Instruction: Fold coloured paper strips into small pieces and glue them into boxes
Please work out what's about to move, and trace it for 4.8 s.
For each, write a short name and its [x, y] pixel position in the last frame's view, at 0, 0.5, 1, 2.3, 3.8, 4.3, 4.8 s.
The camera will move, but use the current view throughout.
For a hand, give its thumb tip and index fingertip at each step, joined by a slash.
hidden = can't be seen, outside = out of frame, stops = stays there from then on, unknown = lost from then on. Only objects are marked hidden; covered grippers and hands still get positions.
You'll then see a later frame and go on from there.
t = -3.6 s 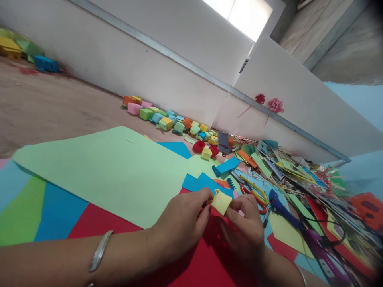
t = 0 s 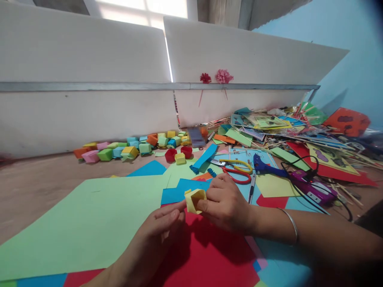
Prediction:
small yellow paper box: [195, 201] [195, 199] [195, 201] [203, 211] stops
left hand: [182, 211]/[186, 214] [184, 206]/[190, 202] [185, 210]/[175, 230] [179, 204]/[178, 200] unknown
right hand: [199, 202]/[203, 206] [198, 200]/[199, 203] [199, 203]/[206, 210] [216, 208]/[211, 219] [252, 126]/[247, 125] [217, 165]/[218, 171] [217, 166]/[218, 171]

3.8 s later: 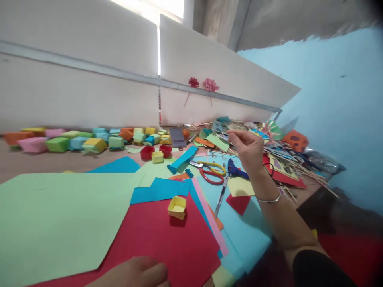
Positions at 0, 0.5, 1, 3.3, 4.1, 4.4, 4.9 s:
blue accordion-folded paper strip: [189, 173] [189, 173] [191, 165] [158, 213] [152, 197] [154, 199] [155, 203]
blue hot glue gun: [236, 171] [236, 171] [236, 171] [237, 159] [199, 182] [198, 193] [196, 196]
right hand: [228, 134]/[225, 133] [195, 166]/[195, 171] [195, 167]/[195, 172] [239, 160]/[241, 155] [194, 195]/[200, 191] [191, 204]/[200, 203] [188, 208]/[199, 205]

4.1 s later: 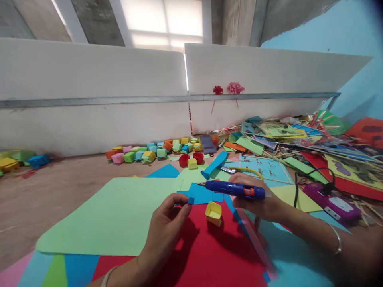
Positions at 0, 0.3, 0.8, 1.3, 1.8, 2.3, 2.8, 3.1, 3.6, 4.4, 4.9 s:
small yellow paper box: [214, 213] [214, 213] [214, 213] [214, 213] [214, 213] [214, 213] [214, 213] [214, 213] [214, 213] [214, 213] [215, 221]
blue accordion-folded paper strip: [191, 201] [193, 203] [194, 207] [195, 209] [196, 210] [199, 214] [200, 215] [199, 218] [228, 196] [219, 217] [218, 210]
blue hot glue gun: [233, 189] [233, 201] [232, 204] [232, 207] [233, 205] [274, 167] [274, 175] stops
left hand: [192, 202]/[188, 204] [194, 204]/[190, 207] [193, 208]/[192, 210] [193, 208]/[192, 212] [194, 209]/[194, 214] [199, 214]/[195, 212] [202, 217]/[193, 222] [202, 222]/[192, 227] [206, 227]/[207, 200] [214, 237]/[217, 204] [204, 210]/[198, 223]
right hand: [229, 202]/[235, 199] [227, 212]/[236, 212] [225, 216]/[236, 214] [226, 215]/[235, 215] [227, 216]/[237, 214] [281, 177]/[283, 171] [210, 227]/[210, 227] [197, 226]/[205, 220] [226, 188]/[230, 186] [226, 218]/[226, 221] [223, 214]/[222, 216]

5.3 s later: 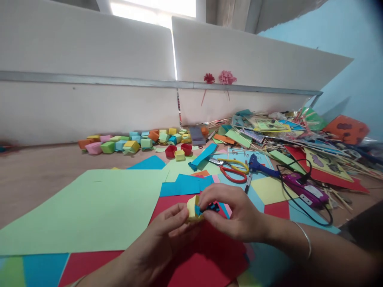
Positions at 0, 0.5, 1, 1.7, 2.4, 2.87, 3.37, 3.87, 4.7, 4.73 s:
small yellow paper box: [194, 209] [194, 207] [192, 212] [191, 214] [192, 214] [191, 215] [192, 216] stops
blue accordion-folded paper strip: [206, 209] [199, 205] [196, 207] [193, 210] [199, 209] [200, 210] [203, 211] hidden hidden hidden
left hand: [191, 207]/[198, 208] [189, 204]/[195, 203] [191, 207]/[195, 210] [190, 205]/[195, 210] [189, 206]/[195, 207] [188, 203]/[194, 207] [188, 204]/[196, 210] [189, 208]/[193, 211] stops
right hand: [207, 210]/[202, 216] [204, 207]/[198, 211] [198, 219]/[200, 219] [202, 216]/[192, 218] [200, 213]/[197, 215] [200, 214]/[201, 218] [199, 213]/[203, 219] [199, 216]/[197, 217] [199, 218]/[188, 212] [199, 218]/[188, 213]

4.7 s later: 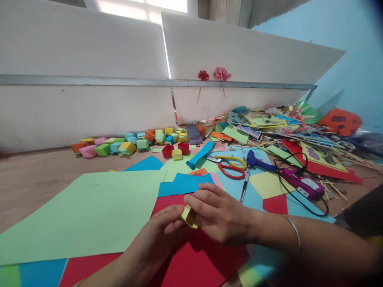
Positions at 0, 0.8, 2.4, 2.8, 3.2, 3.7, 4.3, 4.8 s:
small yellow paper box: [190, 216] [190, 213] [192, 207] [195, 210] [197, 212] [190, 211] [180, 213] [174, 205]
blue accordion-folded paper strip: hidden hidden [200, 198] [200, 206] [204, 212] [196, 209] [187, 208] [182, 202]
blue hot glue gun: [256, 161] [256, 161] [256, 161] [256, 161] [253, 160] [262, 136] [233, 126] [217, 172]
left hand: [188, 206]/[190, 211] [187, 209]/[187, 215] [194, 214]/[180, 192] [196, 215]/[189, 193] [189, 215]/[195, 198] [197, 214]/[189, 214] [190, 210]/[192, 206] [184, 201]/[187, 201]
right hand: [197, 216]/[186, 211] [196, 214]/[185, 207] [202, 218]/[192, 214] [248, 161]/[234, 154] [261, 166]/[261, 158] [277, 146]/[270, 137] [232, 145]/[236, 155] [222, 190]/[222, 184]

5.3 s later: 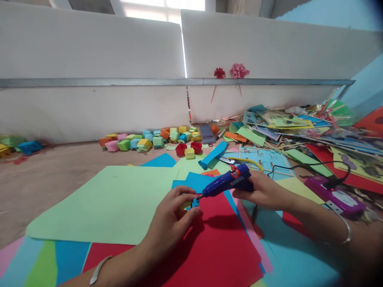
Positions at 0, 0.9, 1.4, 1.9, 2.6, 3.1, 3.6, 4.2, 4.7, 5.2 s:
blue accordion-folded paper strip: [194, 204] [195, 205] [195, 206] [195, 206] [196, 205] [195, 206] [195, 207] [194, 206] [195, 204] [184, 202]
blue hot glue gun: [229, 181] [229, 184] [229, 186] [230, 187] [230, 187] [230, 188] [229, 189] [263, 141] [269, 152] [276, 167]
left hand: [197, 204]/[200, 204] [198, 205]/[201, 206] [199, 206]/[201, 206] [198, 206]/[201, 207] [199, 207]/[200, 209] [199, 206]/[200, 207] [200, 207]/[202, 208] [202, 211]/[201, 204] [197, 206]/[193, 187] [194, 210]/[186, 182]
right hand: [233, 192]/[229, 189] [234, 194]/[224, 187] [234, 195]/[225, 188] [233, 197]/[224, 190] [233, 197]/[223, 189] [232, 196]/[226, 189] [232, 198]/[229, 193] [261, 148]/[267, 143] [259, 170]/[257, 168] [186, 205]/[191, 198]

